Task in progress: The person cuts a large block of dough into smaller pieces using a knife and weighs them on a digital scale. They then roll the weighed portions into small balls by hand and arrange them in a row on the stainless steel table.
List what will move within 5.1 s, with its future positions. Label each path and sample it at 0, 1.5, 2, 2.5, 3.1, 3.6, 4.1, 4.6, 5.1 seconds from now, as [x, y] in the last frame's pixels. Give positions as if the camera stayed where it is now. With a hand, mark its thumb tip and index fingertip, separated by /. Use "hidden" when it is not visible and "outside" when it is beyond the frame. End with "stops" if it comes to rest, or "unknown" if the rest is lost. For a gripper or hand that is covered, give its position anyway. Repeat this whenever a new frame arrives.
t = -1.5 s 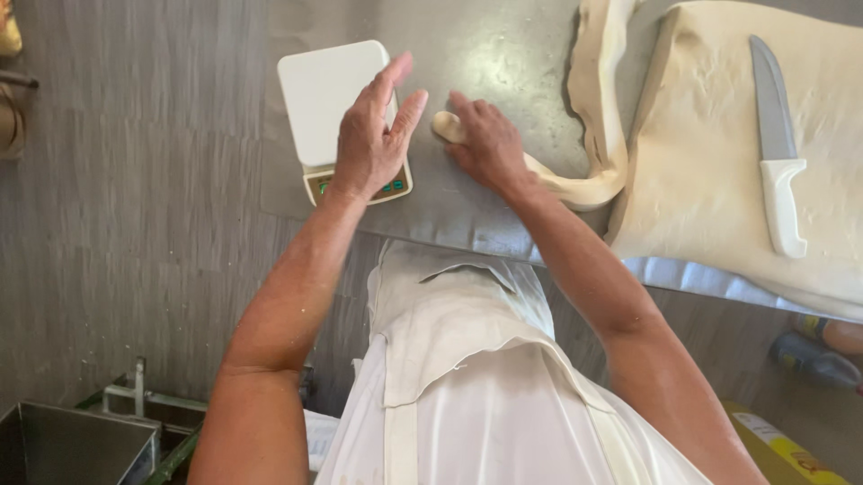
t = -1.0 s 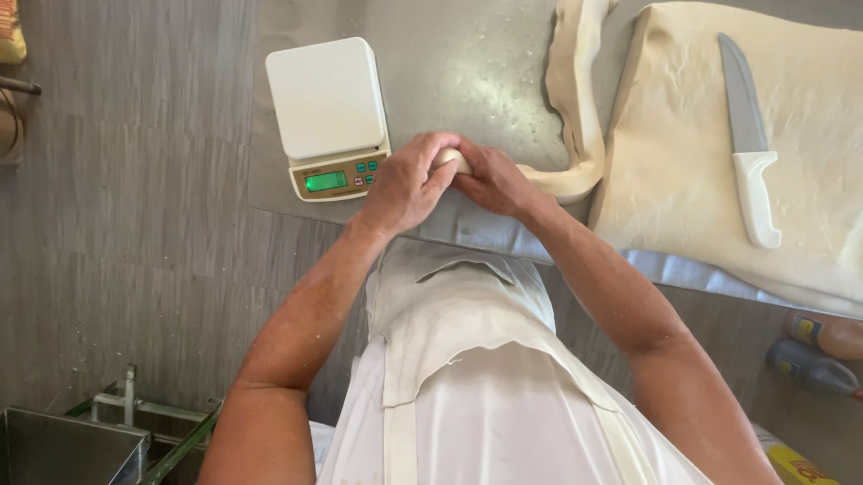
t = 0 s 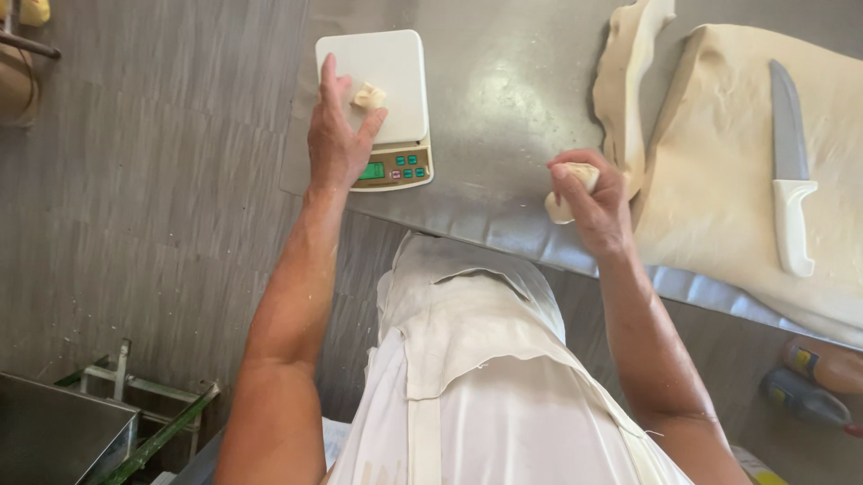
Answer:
long dough strip: [620, 128] [702, 52] [649, 60] [639, 81] [656, 46] [663, 46] [648, 48] [645, 72] [628, 62]
small dough piece: [368, 97] outside outside outside stops
left hand: [379, 111]/[330, 55] outside outside [589, 85]/[585, 70] outside unknown
right hand: [558, 171]/[554, 171] [671, 121]/[632, 121] [591, 136]/[669, 63] [547, 121]/[551, 110] [615, 127]/[608, 127] [643, 132]/[629, 136] [601, 143]/[603, 119] [540, 130]/[537, 106] [581, 137]/[573, 140]

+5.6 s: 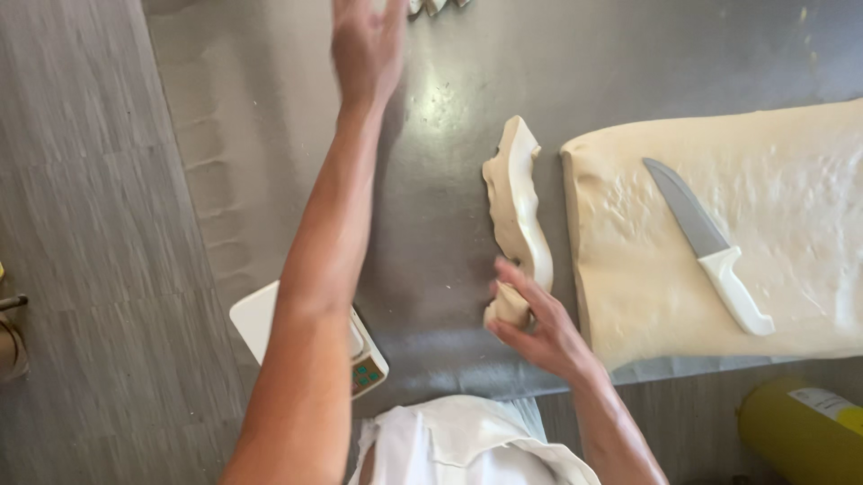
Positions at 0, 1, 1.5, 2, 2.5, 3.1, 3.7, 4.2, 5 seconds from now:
long dough strip: [519, 222] [518, 234] [513, 209] [517, 194] [565, 237] [511, 185] [493, 207] [484, 204] [502, 196]
small dough piece: hidden hidden [411, 70] outside outside outside outside outside hidden
small dough piece: hidden hidden hidden hidden hidden outside [380, 21] [380, 21] hidden
right hand: [490, 326]/[501, 263] [460, 279]/[458, 265] [485, 276]/[484, 273] [491, 287]/[547, 215] [461, 298]/[465, 273] [499, 287]/[499, 278] [435, 295]/[434, 231] [430, 281]/[434, 272] [430, 282]/[436, 219]

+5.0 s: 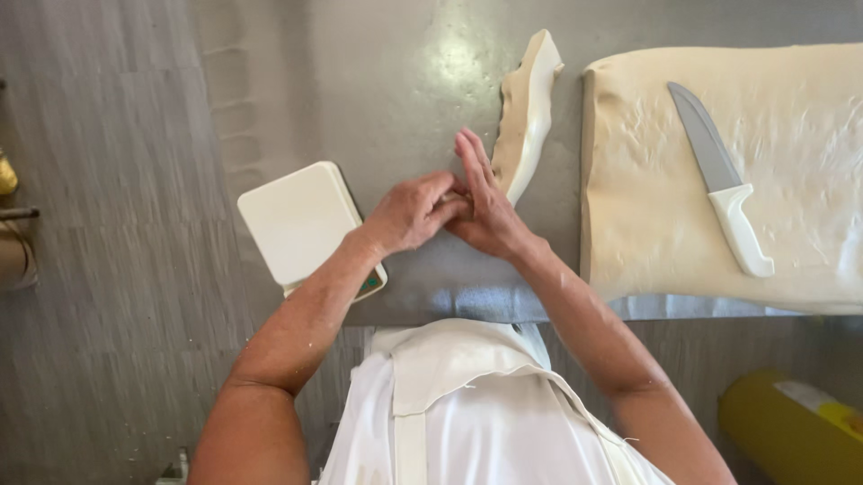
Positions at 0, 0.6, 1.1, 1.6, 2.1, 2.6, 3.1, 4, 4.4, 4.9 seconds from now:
long dough strip: [523, 128] [507, 174] [526, 150] [513, 157] [515, 155] [519, 156] [508, 150] [512, 155] [513, 156] [491, 132]
left hand: [462, 197]/[459, 180] [370, 59]/[382, 71] outside [457, 220]/[451, 207] [403, 72]/[400, 64] unknown
right hand: [446, 218]/[459, 148] [460, 245]/[463, 238] [469, 239]/[498, 171] [444, 233]/[439, 204] [475, 241]/[476, 235] [473, 254]/[511, 182] [431, 223]/[431, 209] [473, 239]/[505, 164] [438, 218]/[440, 193] [451, 202]/[456, 199]

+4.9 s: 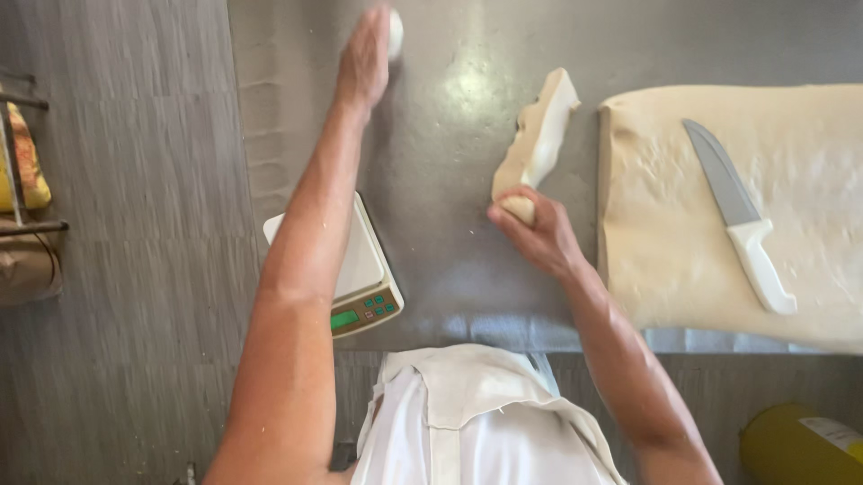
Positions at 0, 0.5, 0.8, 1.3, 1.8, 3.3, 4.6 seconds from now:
long dough strip: [535, 145] [519, 143] [534, 178] [519, 158] [538, 131] [527, 133] [553, 202]
small dough piece: [392, 34] [386, 5] outside outside hidden hidden hidden
left hand: [385, 22]/[393, 25] [370, 8]/[364, 16] [473, 240]/[473, 222] [384, 64]/[388, 55] outside [381, 25]/[378, 23] outside/[525, 10]
right hand: [490, 217]/[494, 213] [485, 230]/[510, 149] [481, 234]/[470, 195] [479, 223]/[483, 217] [497, 218]/[512, 150] [490, 215]/[496, 136] [543, 263]/[582, 198]

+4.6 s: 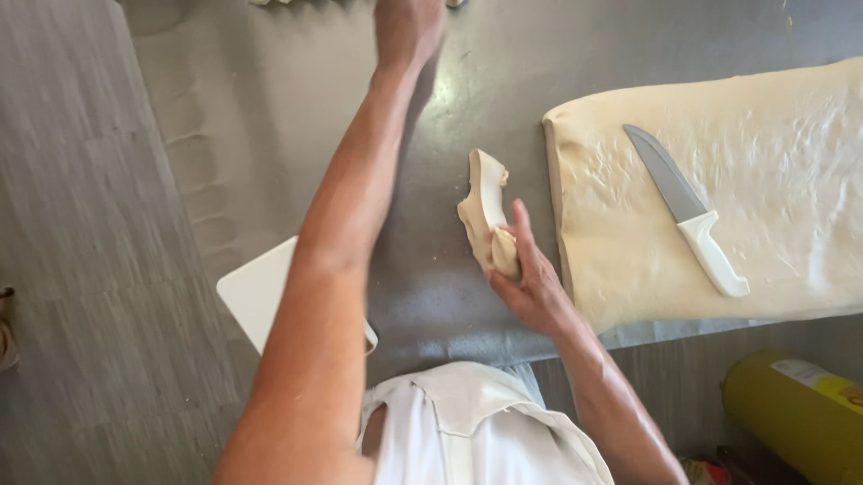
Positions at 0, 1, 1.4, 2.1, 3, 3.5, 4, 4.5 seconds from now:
long dough strip: [485, 216] [481, 221] [483, 229] [444, 213] [430, 213] [464, 250] [505, 250] [457, 278]
left hand: [436, 3]/[428, 29] outside unknown
right hand: [485, 277]/[512, 209] [489, 239]/[493, 225] [487, 256]/[527, 182] [428, 249]/[433, 240] [433, 242]/[425, 174] [464, 235]/[460, 227] [489, 258]/[530, 175] [429, 239]/[433, 219]

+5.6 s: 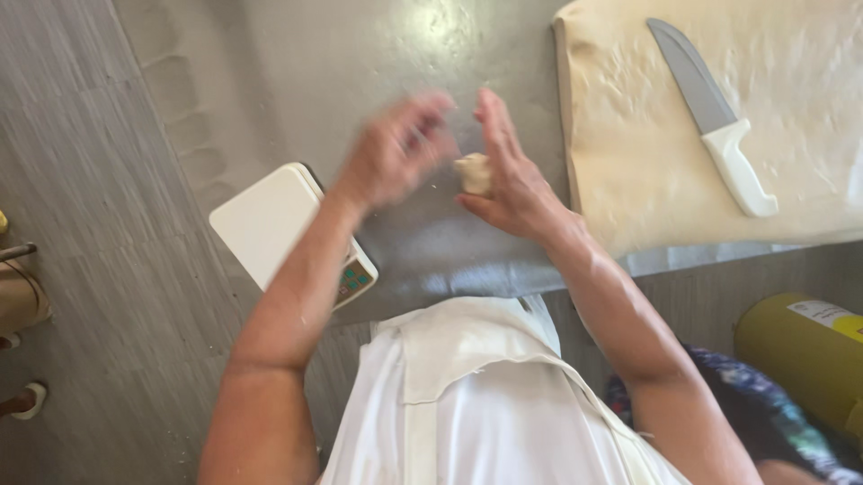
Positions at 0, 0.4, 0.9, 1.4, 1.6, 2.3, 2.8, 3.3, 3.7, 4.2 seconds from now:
long dough strip: [475, 175] [477, 221] [469, 209] [503, 202] [472, 194] [433, 217] [502, 195] [435, 183] [407, 220] [461, 186]
small dough piece: hidden hidden [337, 25] hidden hidden hidden outside stops
small dough piece: hidden hidden hidden hidden hidden [351, 53] outside outside outside outside
small dough piece: hidden hidden hidden hidden hidden hidden hidden hidden [364, 98] outside
left hand: [448, 128]/[443, 92] [482, 184]/[469, 162] outside outside [460, 193]/[456, 156] [387, 53]/[361, 46] outside [438, 186]/[438, 166] [373, 89]/[357, 77] outside
right hand: [462, 201]/[490, 98] [449, 198]/[449, 178] [454, 197]/[456, 189] [478, 224]/[515, 134] [449, 221]/[477, 121] [433, 228]/[435, 217] [478, 224]/[500, 166] [429, 198]/[425, 157] [397, 223]/[404, 211] [442, 211]/[452, 162]

